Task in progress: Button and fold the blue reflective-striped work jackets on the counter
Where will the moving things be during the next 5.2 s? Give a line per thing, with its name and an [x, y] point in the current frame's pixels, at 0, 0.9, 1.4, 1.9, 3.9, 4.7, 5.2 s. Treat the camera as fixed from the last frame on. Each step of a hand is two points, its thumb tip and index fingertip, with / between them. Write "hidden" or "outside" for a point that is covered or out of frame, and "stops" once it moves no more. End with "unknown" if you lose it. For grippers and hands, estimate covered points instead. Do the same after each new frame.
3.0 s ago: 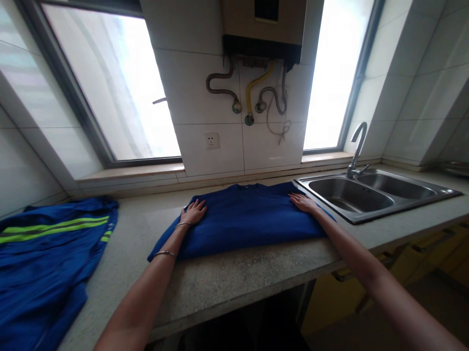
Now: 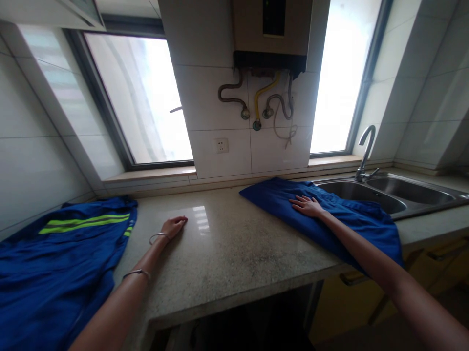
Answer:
folded blue work jacket: [330, 214] [345, 217] [343, 214] [349, 217] stops
blue jacket with reflective stripes: [67, 261] [67, 261] [67, 261] [67, 261] [95, 241] [190, 240] [189, 240]
left hand: [183, 221]/[187, 220] [182, 223]/[187, 220] [183, 221]/[187, 219] [184, 222]/[188, 219] [132, 207]/[117, 215] [269, 225]/[270, 219] [281, 235]/[277, 223]
right hand: [294, 206]/[290, 200] [310, 198]/[309, 195] [282, 207]/[280, 198] [286, 201]/[285, 197] [293, 197]/[293, 198] [294, 196]/[293, 197] [296, 190]/[294, 193]

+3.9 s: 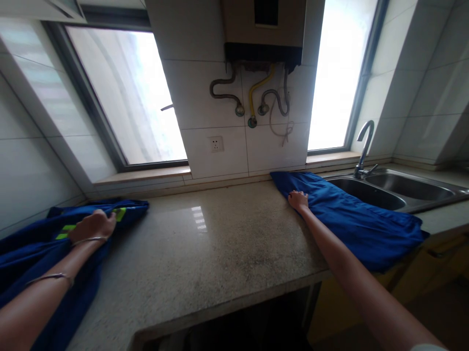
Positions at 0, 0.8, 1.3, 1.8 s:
blue jacket with reflective stripes: [64, 255] [177, 247] [177, 246] [181, 254]
left hand: [121, 211]/[106, 219] [265, 227]/[266, 220] [277, 238]/[273, 224] [247, 196]/[248, 189]
right hand: [290, 196]/[291, 197] [291, 195]/[291, 196] [294, 189]/[292, 192] [274, 181]/[271, 179]

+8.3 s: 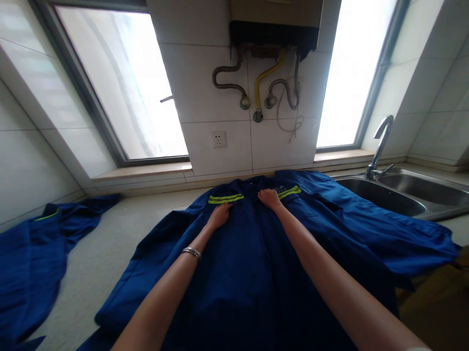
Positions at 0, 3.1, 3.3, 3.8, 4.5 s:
blue jacket with reflective stripes: [253, 265] [260, 269] [260, 269] [260, 269] [266, 269]
right hand: [259, 193]/[262, 195] [249, 206]/[251, 202] [248, 206]/[251, 202] [261, 207]/[254, 199] [340, 214]/[345, 219]

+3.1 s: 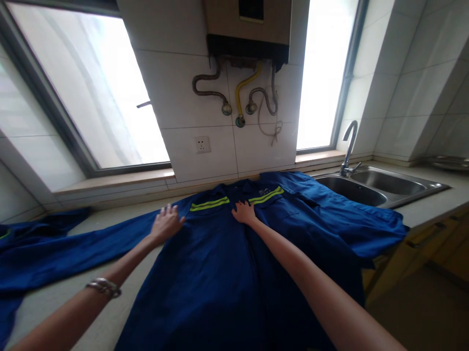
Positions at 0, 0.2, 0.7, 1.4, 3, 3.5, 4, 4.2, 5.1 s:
blue jacket with reflective stripes: [245, 268] [245, 268] [245, 268] [253, 269] [251, 273] [254, 272] stops
right hand: [234, 209]/[236, 205] [234, 209]/[236, 205] [244, 209]/[238, 202] [316, 209]/[321, 214] [228, 212]/[226, 209] unknown

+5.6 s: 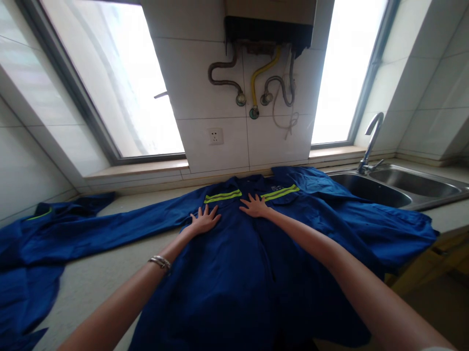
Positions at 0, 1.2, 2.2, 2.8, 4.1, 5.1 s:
left hand: [220, 214]/[217, 206] [237, 221]/[236, 212] [220, 201]/[220, 196] [181, 216]/[172, 214] [259, 195]/[258, 193] unknown
right hand: [240, 207]/[241, 199] [245, 218]/[248, 211] [238, 182]/[241, 187] [241, 180]/[240, 181] [266, 175]/[265, 173] [261, 180]/[258, 179]

